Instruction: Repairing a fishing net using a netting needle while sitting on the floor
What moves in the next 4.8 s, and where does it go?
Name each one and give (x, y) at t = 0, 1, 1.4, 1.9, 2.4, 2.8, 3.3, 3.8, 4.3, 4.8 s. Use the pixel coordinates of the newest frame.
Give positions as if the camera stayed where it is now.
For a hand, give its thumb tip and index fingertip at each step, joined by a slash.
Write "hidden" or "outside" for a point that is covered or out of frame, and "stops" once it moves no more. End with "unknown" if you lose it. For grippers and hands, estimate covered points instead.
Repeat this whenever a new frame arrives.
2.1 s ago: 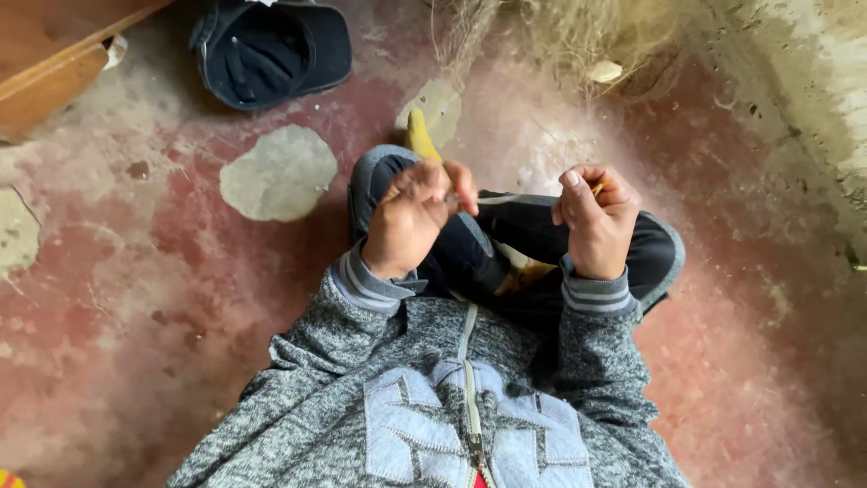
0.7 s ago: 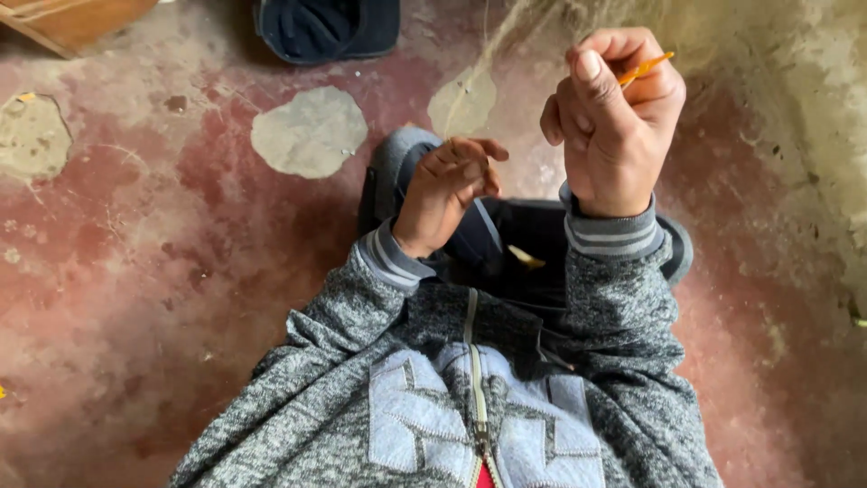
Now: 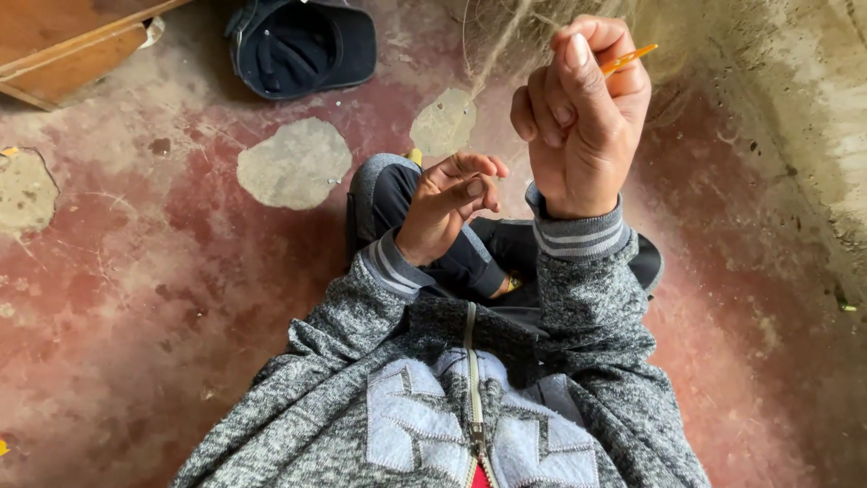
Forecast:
yellow netting needle: (620, 62) (570, 151) (554, 167) (553, 176) (538, 184) (543, 185) (557, 182) (563, 258) (561, 250) (559, 239)
pale nylon fishing net: (528, 34) (532, 9) (581, 20) (588, 28) (591, 31) (593, 35) (589, 35) (585, 38) (571, 38) (562, 43)
left hand: (481, 183)/(489, 174) (450, 155)/(454, 163) (482, 157)/(486, 167) (495, 163)/(498, 174) (497, 169)/(500, 180) (504, 176)/(508, 182) (509, 175)/(510, 188) (496, 171)/(498, 181) (500, 183)/(499, 189) (495, 170)/(490, 179)
right hand: (572, 45)/(567, 46) (577, 130)/(566, 135) (548, 166)/(537, 159) (541, 169)/(532, 163) (535, 179)/(527, 173) (532, 187)/(545, 165) (561, 194)/(563, 191) (561, 240)/(548, 240) (569, 158)/(541, 160) (566, 223)/(553, 232)

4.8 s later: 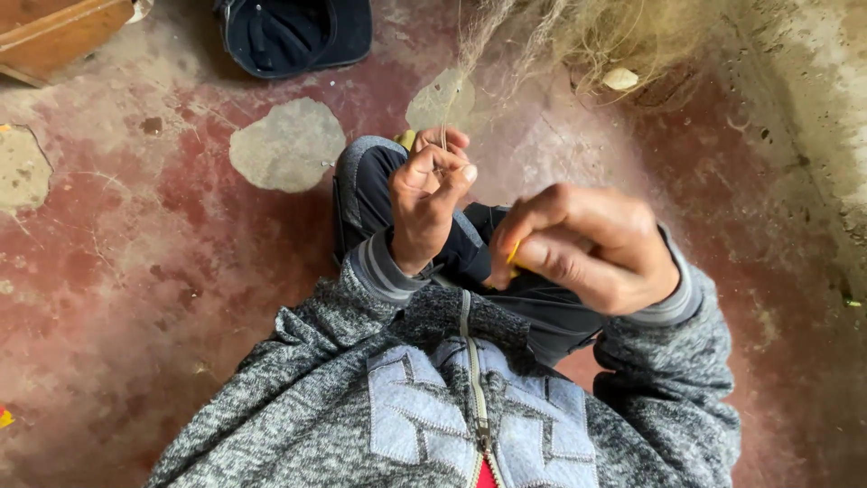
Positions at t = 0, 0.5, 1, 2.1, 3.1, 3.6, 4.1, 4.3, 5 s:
yellow netting needle: (513, 253) (478, 142) (427, 41) (494, 203) (602, 252) (573, 248) (569, 267) (573, 273) (574, 277)
pale nylon fishing net: (542, 35) (598, 31) (638, 46) (541, 55) (559, 60) (547, 68) (535, 69) (535, 71) (531, 76)
left hand: (472, 168)/(467, 177) (467, 167)/(468, 156) (463, 170)/(456, 184) (477, 170)/(475, 180) (472, 174)/(473, 179) (451, 172)/(455, 176) (450, 173)/(449, 169) (445, 172)/(451, 171) (436, 176)/(443, 171)
right hand: (521, 237)/(509, 245) (473, 121)/(466, 111) (445, 43)/(431, 43) (503, 193)/(491, 192) (604, 248)/(601, 243) (532, 241)/(530, 236) (522, 262)/(522, 261) (528, 266)/(525, 265) (529, 270)/(528, 272)

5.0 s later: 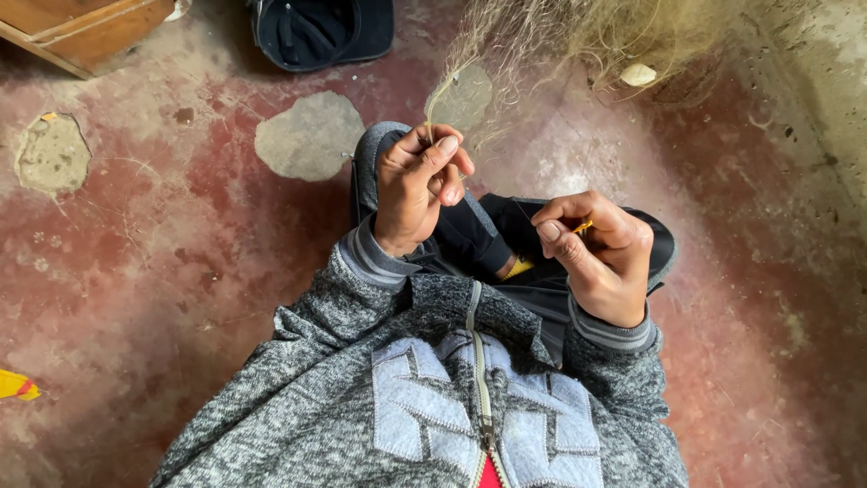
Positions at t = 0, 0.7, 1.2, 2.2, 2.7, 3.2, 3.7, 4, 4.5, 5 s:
yellow netting needle: (583, 228) (559, 250) (612, 220) (529, 253) (491, 268) (413, 302) (390, 266) (524, 198) (509, 168) (530, 181)
pale nylon fishing net: (542, 41) (536, 42) (539, 43) (541, 43) (548, 41) (557, 41) (559, 38) (552, 35) (572, 25) (573, 29)
left hand: (449, 142)/(456, 138) (454, 141)/(456, 139) (453, 143)/(458, 143) (448, 145)/(461, 149) (454, 156)/(460, 148) (453, 159)/(469, 166) (470, 172)/(473, 175) (451, 146)/(468, 155) (466, 159)/(480, 156) (464, 146)/(475, 148)
right hand: (538, 222)/(538, 226) (517, 247)/(512, 244) (573, 221)/(563, 220) (619, 186)/(596, 179) (484, 275)/(469, 280) (435, 302)/(411, 298) (414, 272)/(397, 267) (524, 198)/(507, 204) (507, 172)/(492, 179) (527, 183)/(515, 193)

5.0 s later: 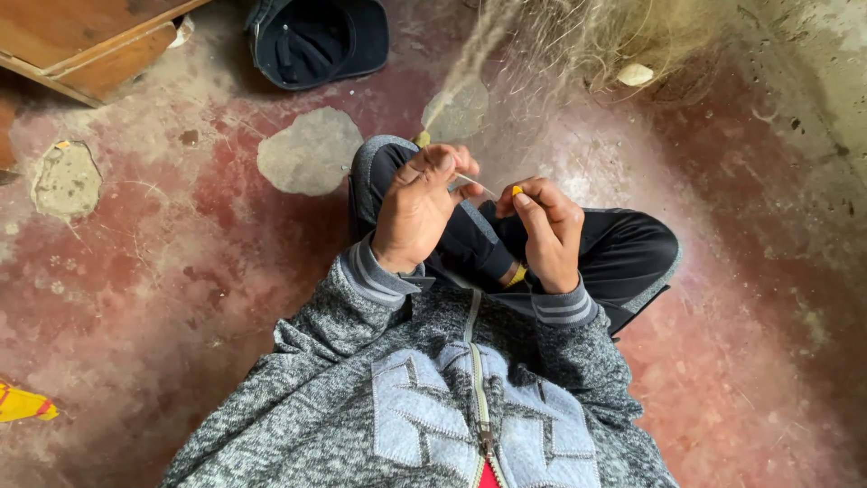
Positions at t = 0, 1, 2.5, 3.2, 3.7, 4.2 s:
yellow netting needle: (518, 191) (361, 371) (375, 369) (480, 166) (477, 173) (529, 183)
left hand: (449, 159)/(460, 161) (459, 188)/(468, 195) (452, 162)/(463, 179) (444, 159)/(459, 179) (454, 163)/(464, 184) (454, 166)/(463, 181)
right hand: (515, 193)/(503, 203) (391, 375)/(360, 353) (406, 364)/(368, 365) (487, 166)/(475, 163) (482, 179)/(480, 163) (536, 177)/(528, 166)

